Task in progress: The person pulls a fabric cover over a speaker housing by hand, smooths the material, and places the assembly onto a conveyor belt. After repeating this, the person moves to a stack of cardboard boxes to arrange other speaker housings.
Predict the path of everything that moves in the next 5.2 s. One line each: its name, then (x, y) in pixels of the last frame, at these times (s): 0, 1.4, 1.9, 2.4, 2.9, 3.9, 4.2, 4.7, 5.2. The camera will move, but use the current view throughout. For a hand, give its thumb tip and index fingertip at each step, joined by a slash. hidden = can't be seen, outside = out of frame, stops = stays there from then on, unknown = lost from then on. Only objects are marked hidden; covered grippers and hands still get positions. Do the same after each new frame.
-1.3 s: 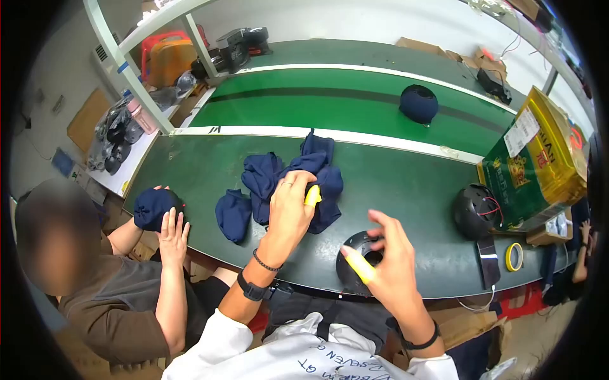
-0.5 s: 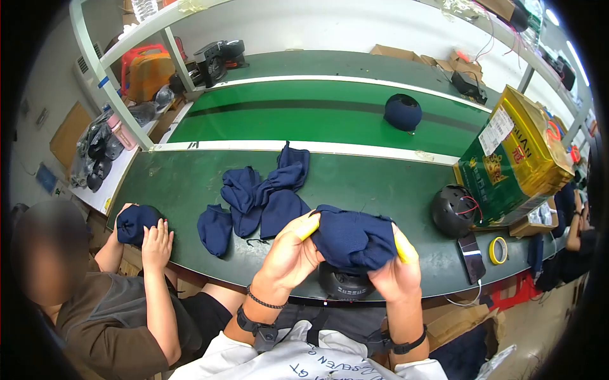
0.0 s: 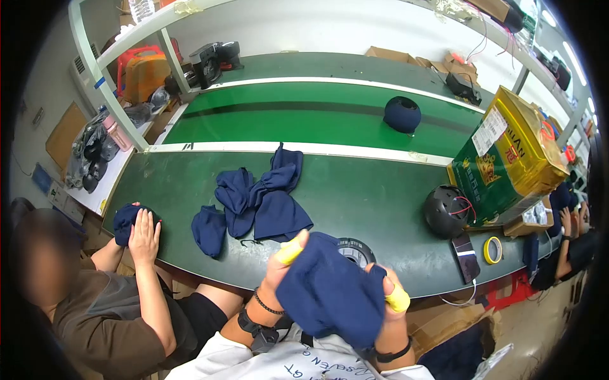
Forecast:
navy fabric cover: (331, 290) (338, 338) (335, 346) (333, 305) (346, 323) (336, 329) (336, 325) (337, 322) (344, 301)
black round speaker housing: (352, 256) (352, 256) (352, 256) (352, 256) (333, 274) (341, 283) (343, 279) (343, 271) (346, 248)
left hand: (294, 238)/(317, 244) (318, 364)/(341, 365) (313, 339)/(318, 331) (325, 292)/(326, 292) (315, 324)/(316, 314) (297, 335)/(316, 328) (306, 327)/(316, 316) (313, 317)/(312, 306) (316, 294)/(312, 283)
right hand: (400, 272)/(369, 276) (358, 342)/(349, 331) (380, 360)/(382, 351) (359, 297)/(368, 300) (366, 330)/(376, 320) (357, 339)/(356, 330) (361, 330)/(358, 319) (364, 327)/(365, 318) (370, 306)/(377, 297)

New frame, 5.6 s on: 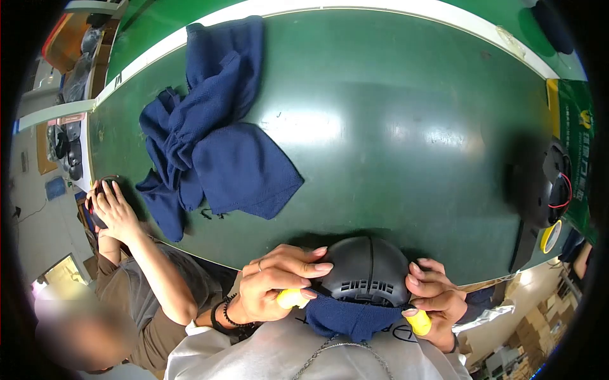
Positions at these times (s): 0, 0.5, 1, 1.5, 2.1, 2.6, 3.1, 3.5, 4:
navy fabric cover: (352, 319) (355, 310) (351, 314) (353, 321) (358, 307) (351, 310) (358, 302) (358, 292) (349, 347)
black round speaker housing: (364, 273) (370, 257) (366, 266) (361, 263) (368, 247) (362, 252) (362, 246) (356, 295) (346, 363)
left hand: (317, 300)/(306, 285) (316, 273)/(308, 265) (318, 284)/(308, 272) (323, 307)/(303, 290) (330, 270)/(306, 278) (326, 273)/(304, 272) (323, 257)/(316, 262) (326, 230)/(317, 233) (295, 347)/(339, 299)
right hand: (393, 318)/(413, 306) (403, 298)/(423, 288) (396, 302)/(413, 296) (389, 316)/(414, 301) (402, 280)/(416, 282) (402, 284)/(419, 284) (404, 269)/(413, 268) (418, 254)/(420, 259) (402, 371)/(390, 304)

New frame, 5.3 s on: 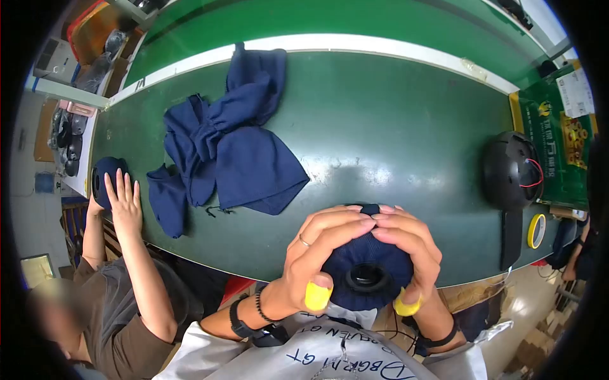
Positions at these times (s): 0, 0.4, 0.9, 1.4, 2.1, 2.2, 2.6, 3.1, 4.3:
navy fabric cover: (366, 261) (370, 251) (369, 283) (368, 288) (367, 303) (369, 307) (369, 297) (361, 301) (365, 287)
black round speaker housing: (366, 264) (371, 256) (369, 288) (367, 292) (367, 306) (369, 311) (369, 302) (361, 304) (364, 293)
left hand: (317, 288)/(362, 221) (315, 241)/(355, 203) (327, 289)/(352, 219) (334, 294)/(340, 219) (336, 292)/(349, 227) (332, 281)/(354, 229) (313, 258)/(355, 219) (312, 258)/(352, 221) (337, 292)/(326, 269)
right hand: (420, 317)/(383, 224) (428, 275)/(381, 202) (416, 301)/(386, 217) (412, 293)/(398, 223) (391, 312)/(396, 233) (404, 314)/(403, 235) (373, 307)/(381, 226) (365, 291)/(380, 229) (370, 309)/(416, 272)

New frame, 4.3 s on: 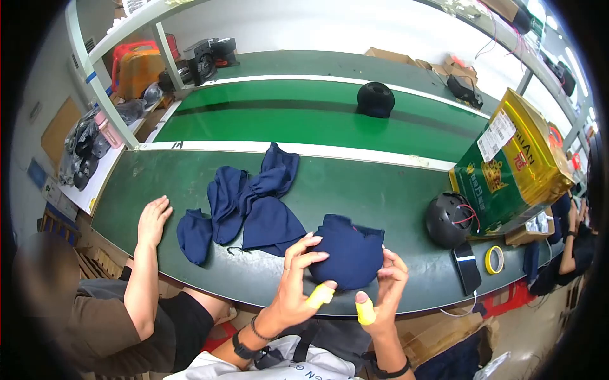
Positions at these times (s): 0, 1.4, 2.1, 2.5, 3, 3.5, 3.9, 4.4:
navy fabric cover: (347, 253) (339, 257) (364, 177) (318, 176) (361, 220) (390, 109) (421, 142) (421, 142)
black round speaker housing: (347, 255) (339, 254) (365, 172) (318, 173) (360, 216) (390, 106) (421, 140) (421, 140)
black round speaker housing: (449, 219) (449, 219) (449, 219) (449, 219) (449, 219) (449, 219) (450, 213) (406, 231)
left hand: (330, 281)/(325, 257) (339, 195)/(344, 174) (349, 177)/(355, 168) (349, 177)/(349, 169) (364, 240)/(355, 184) (357, 166)/(358, 133) (357, 173)/(355, 158) (388, 197)/(391, 171)
right hand: (353, 292)/(379, 269) (364, 206)/(369, 196) (387, 196)/(405, 151) (377, 185)/(393, 151) (391, 181)/(382, 174) (396, 183)/(378, 187) (429, 205)/(448, 199) (444, 228)/(430, 231)

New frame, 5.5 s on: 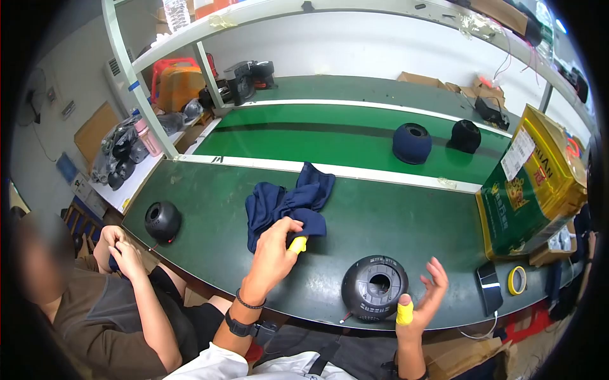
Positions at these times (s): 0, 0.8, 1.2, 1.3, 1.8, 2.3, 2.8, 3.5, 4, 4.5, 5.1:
navy fabric cover: (301, 224) (378, 271) (387, 270) (388, 272) (391, 329) (359, 342) (360, 327) (351, 354) (340, 353) (358, 351) (371, 359)
left hand: (303, 240)/(299, 230) (364, 300)/(362, 290) (374, 306)/(376, 294) (373, 307)/(375, 295) (368, 291)/(388, 292) (358, 313)/(374, 292) (340, 314)/(344, 306) (323, 343)/(320, 343) (316, 335)/(320, 340) (316, 317)/(316, 325) (324, 371)/(343, 367)
right hand: (398, 293)/(434, 266) (361, 311)/(382, 273) (377, 310)/(375, 283) (386, 304)/(382, 283) (442, 293)/(413, 286) (371, 328)/(384, 276) (384, 331)/(394, 298) (392, 359)/(387, 354) (376, 373)/(370, 340) (402, 349)/(392, 344) outside/(399, 378)

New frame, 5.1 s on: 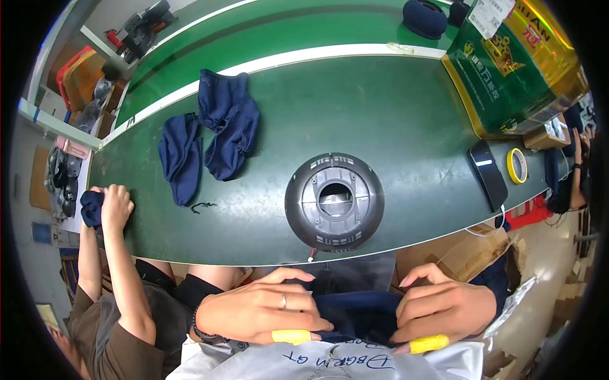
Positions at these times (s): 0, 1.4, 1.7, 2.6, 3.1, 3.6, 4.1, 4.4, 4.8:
black round speaker housing: (334, 201) (334, 244) (335, 244) (325, 196) (322, 152) (324, 149) (322, 150) (321, 135) (322, 135)
navy fabric cover: (357, 315) (337, 302) (340, 297) (339, 273) (336, 231) (335, 233) (337, 231) (335, 215) (336, 216)
left hand: (302, 342)/(325, 330) (285, 326)/(305, 313) (283, 305)/(303, 291) (300, 264)/(289, 245) (293, 208)/(288, 205) (301, 210)/(288, 209) (304, 211)/(288, 214) (301, 206)/(285, 211) (306, 211)/(280, 210)
right hand: (404, 341)/(402, 336) (375, 315)/(374, 303) (378, 299)/(369, 287) (382, 261)/(392, 250) (383, 228)/(400, 220) (376, 238)/(392, 220) (374, 229)/(392, 211) (370, 196)/(395, 194) (372, 206)/(387, 190)

